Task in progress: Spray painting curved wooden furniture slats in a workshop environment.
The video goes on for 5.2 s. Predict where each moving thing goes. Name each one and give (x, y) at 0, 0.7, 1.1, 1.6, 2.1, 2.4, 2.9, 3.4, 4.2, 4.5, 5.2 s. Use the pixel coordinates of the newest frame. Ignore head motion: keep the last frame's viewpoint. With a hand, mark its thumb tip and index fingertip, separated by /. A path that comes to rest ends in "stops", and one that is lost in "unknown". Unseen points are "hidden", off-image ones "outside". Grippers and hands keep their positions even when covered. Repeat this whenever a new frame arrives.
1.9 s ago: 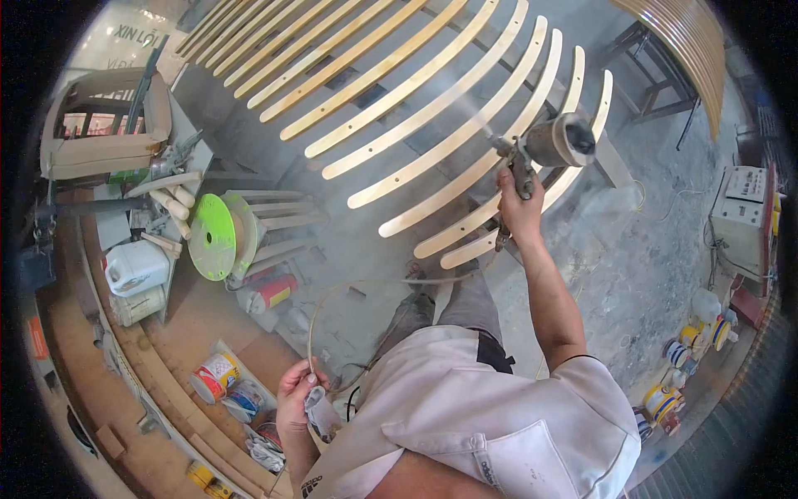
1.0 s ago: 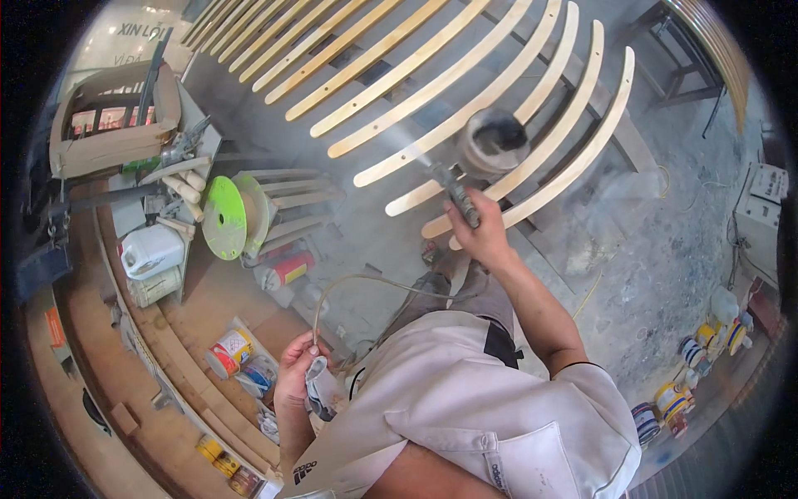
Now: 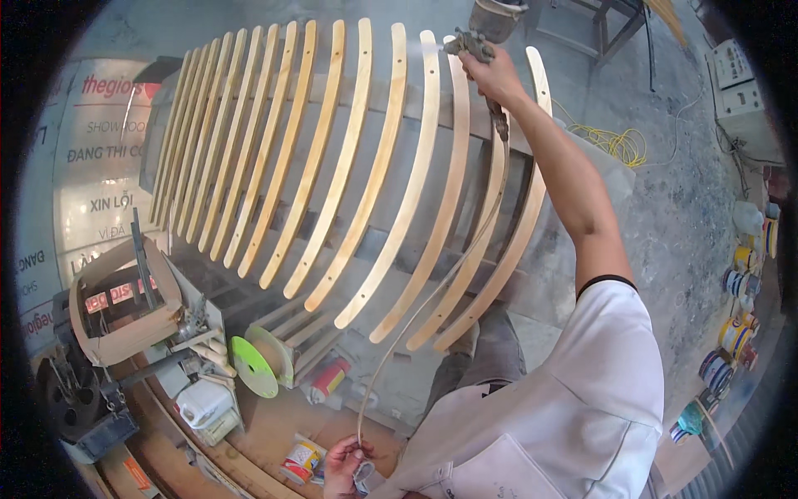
metal spray gun with paint cup: (484, 35) (461, 152) (378, 317) (338, 408) (355, 412) (372, 399) (510, 195) (502, 25) (538, 148) (506, 258) (401, 360)
thin beige air hose: (426, 303) (403, 379) (387, 417) (411, 440) (433, 447) (447, 443) (489, 374) (505, 313) (505, 352) (472, 389) (418, 421)
crumpled gray rag: (367, 477) (369, 480) (395, 473) (413, 448) (433, 445) (458, 445) (466, 462) (478, 468) (451, 474) (441, 469) (431, 467)
left hand: (360, 453)/(356, 440) (359, 459)/(357, 450) (380, 456)/(380, 449) (408, 429)/(410, 419) (429, 428)/(434, 423) (463, 430)/(467, 423) (458, 446)/(454, 446) (471, 450)/(468, 447) (444, 450)/(444, 449) (433, 453)/(434, 454) (423, 456)/(426, 454)
right hand: (459, 55)/(463, 56) (442, 197)/(447, 184) (377, 355)/(379, 341) (356, 436)/(352, 424) (369, 441)/(367, 427) (383, 432)/(380, 414) (488, 238)/(489, 225) (481, 48)/(483, 44) (520, 188)/(521, 181) (491, 295)/(494, 286) (405, 389)/(410, 384)

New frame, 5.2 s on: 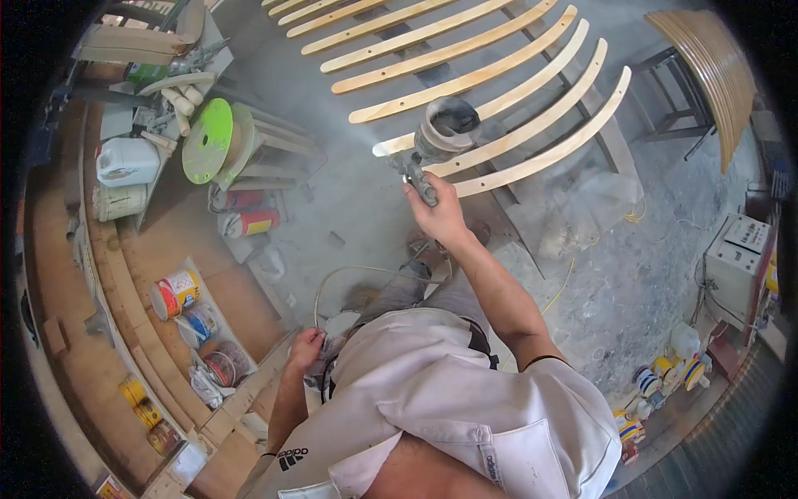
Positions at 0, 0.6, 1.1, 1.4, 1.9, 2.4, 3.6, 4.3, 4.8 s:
metal spray gun with paint cup: (430, 150) (595, 83) (640, 48) (636, 71) (545, 149) (434, 185) (484, 210) (454, 193) (488, 200)
thin beige air hose: (362, 268) (460, 223) (538, 165) (529, 192) (425, 250) (418, 306) (460, 304) (452, 282) (449, 316)
crumpled gray rag: (324, 356) (344, 346) (390, 339) (376, 345) (337, 361) (366, 333) (442, 339) (456, 311) (403, 314)
left hand: (323, 336)/(325, 336) (343, 321)/(343, 318) (396, 310)/(395, 301) (382, 314)/(380, 308) (344, 329)/(346, 326) (363, 310)/(366, 302) (461, 323)/(460, 320) (456, 277)/(466, 275) (399, 282)/(405, 274)
right hand: (407, 188)/(413, 188) (568, 93)/(571, 90) (620, 43)/(622, 44) (616, 74)/(617, 74) (520, 171)/(521, 170) (409, 230)/(414, 222) (448, 238)/(454, 237) (428, 241)/(430, 233) (456, 236)/(463, 232)

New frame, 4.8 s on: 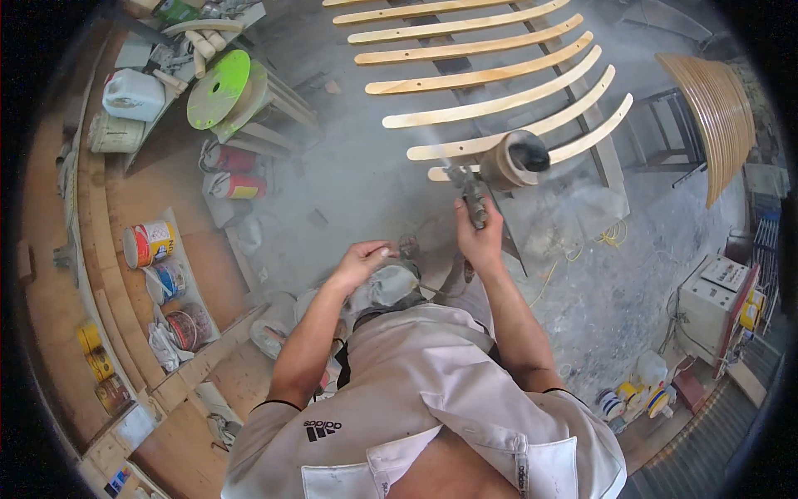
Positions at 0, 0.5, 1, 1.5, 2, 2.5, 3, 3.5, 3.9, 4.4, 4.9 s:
metal spray gun with paint cup: (493, 175) (529, 184) (466, 173) (575, 160) (632, 115) (647, 84) (625, 116) (507, 145) (450, 156) (442, 173) (537, 188)
thin beige air hose: (436, 289) (466, 255) (450, 279) (470, 274) (552, 216) (585, 169) (541, 224) (422, 279) (432, 280) (453, 276) (464, 305)
crumpled gray rag: (387, 286) (429, 290) (415, 311) (328, 353) (398, 326) (461, 298) (387, 327) (345, 362) (393, 305) (438, 306) (393, 334)
left hand: (388, 251)/(394, 246) (452, 260)/(460, 253) (440, 302)/(437, 299) (335, 324)/(329, 320) (408, 300)/(402, 293) (461, 271)/(458, 257) (388, 302)/(384, 294) (349, 345)/(347, 344) (394, 278)/(394, 270) (444, 271)/(451, 269) (403, 313)/(402, 312)
right hand: (457, 204)/(464, 202) (494, 205)/(497, 200) (434, 209)/(438, 204) (550, 173)/(551, 174) (617, 115)/(614, 121) (635, 78)/(634, 80) (607, 123)/(606, 122) (485, 174)/(489, 172) (428, 199)/(427, 194) (421, 217)/(418, 208) (509, 212)/(514, 213)

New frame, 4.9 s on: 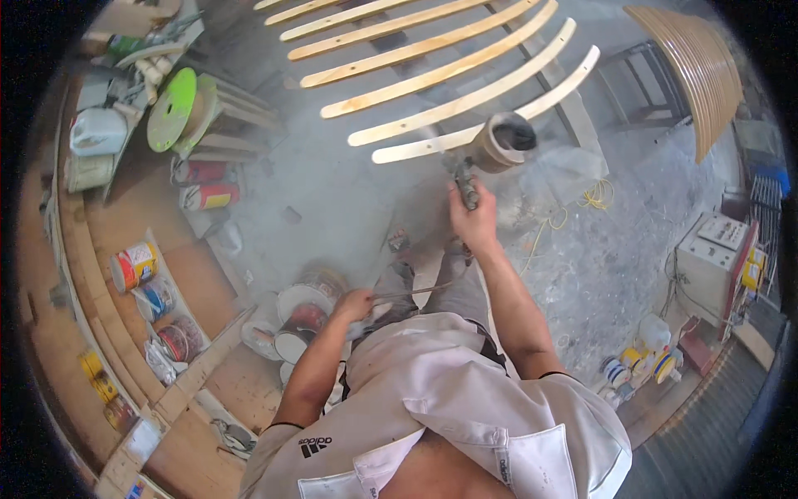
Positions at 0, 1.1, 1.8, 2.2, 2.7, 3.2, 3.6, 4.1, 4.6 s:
metal spray gun with paint cup: (481, 157) (416, 197) (601, 128) (629, 103) (637, 62) (599, 107) (508, 144) (457, 121) (610, 63)
thin beige air hose: (424, 289) (380, 313) (491, 230) (516, 202) (541, 159) (500, 212) (442, 227) (430, 246) (535, 169)
crumpled gray rag: (364, 324) (315, 331) (317, 343) (317, 355) (317, 369) (336, 358) (342, 359) (341, 367) (350, 352)
left hand: (371, 302)/(371, 300) (311, 303)/(307, 305) (306, 334)/(303, 323) (309, 352)/(304, 340) (311, 346)/(307, 336) (328, 345)/(323, 335) (334, 346)/(330, 335) (331, 354)/(329, 347) (342, 342)/(337, 333)
right hand: (451, 187)/(458, 187) (399, 234)/(406, 231) (579, 140)/(576, 145) (611, 102)/(607, 107) (621, 57)/(617, 59) (584, 125)/(582, 126) (493, 180)/(495, 175) (443, 161)/(443, 151) (594, 59)/(590, 66)

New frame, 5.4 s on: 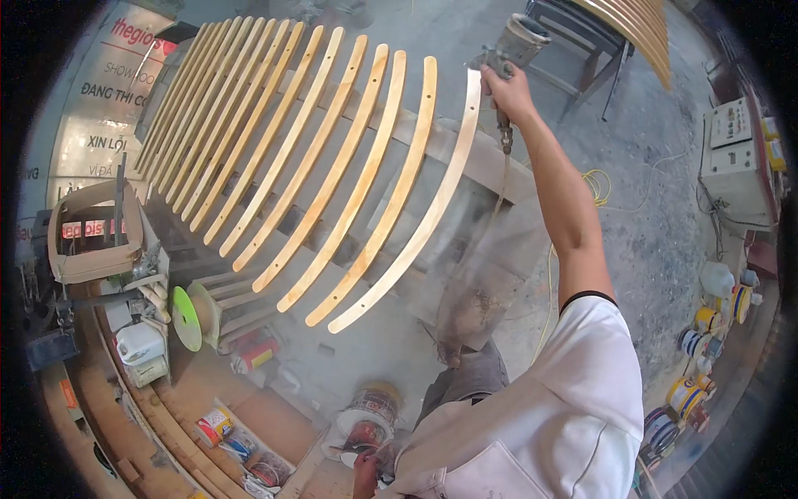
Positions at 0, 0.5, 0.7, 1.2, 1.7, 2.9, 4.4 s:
metal spray gun with paint cup: (509, 56) (556, 123) (549, 202) (422, 344) (389, 363) (556, 119) (384, 347)
thin beige air hose: (468, 268) (465, 317) (459, 353) (427, 403) (420, 427) (534, 283) (434, 426)
crumpled gray rag: (387, 464) (378, 454) (375, 454) (387, 467) (392, 467) (432, 468) (420, 470)
left hand: (376, 458)/(372, 452) (370, 454)/(370, 444) (369, 454)/(369, 442) (379, 461)/(376, 452) (390, 471)/(386, 463) (421, 463)/(416, 454) (410, 466)/(404, 457)
right hand: (482, 70)/(483, 72) (530, 143)/(535, 151) (522, 225)/(527, 232) (410, 376)/(415, 367) (386, 392)/(391, 384) (539, 138)/(541, 147) (383, 379)/(388, 367)

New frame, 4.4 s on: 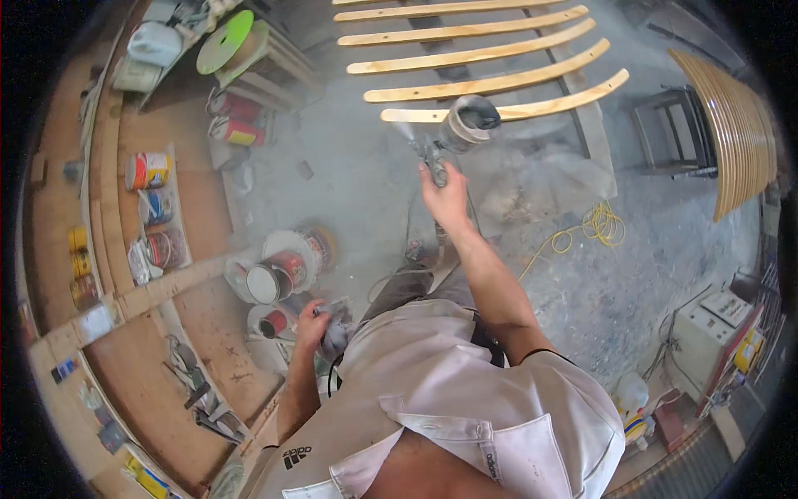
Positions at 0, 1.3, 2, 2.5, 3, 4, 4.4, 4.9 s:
metal spray gun with paint cup: (451, 140) outside outside outside (244, 8) outside outside outside
thin beige air hose: (405, 272) (467, 112) (463, 90) (325, 81) (217, 82) (229, 29) (205, 39) (191, 51)
crumpled gray rag: (334, 327) hidden hidden hidden (234, 40) (238, 6) (231, 4) (220, 11)
left hand: (328, 316)/(326, 302) (289, 282)/(284, 276) (267, 235)/(265, 234) (259, 136)/(259, 128) (224, 43)/(231, 38) outside/(240, 3) outside (218, 1)/(229, 0)
right hand: (422, 168)/(430, 165) outside outside outside/(376, 1) (227, 39)/(234, 36) (228, 9)/(237, 5) (216, 10)/(226, 6) (208, 18)/(217, 12)

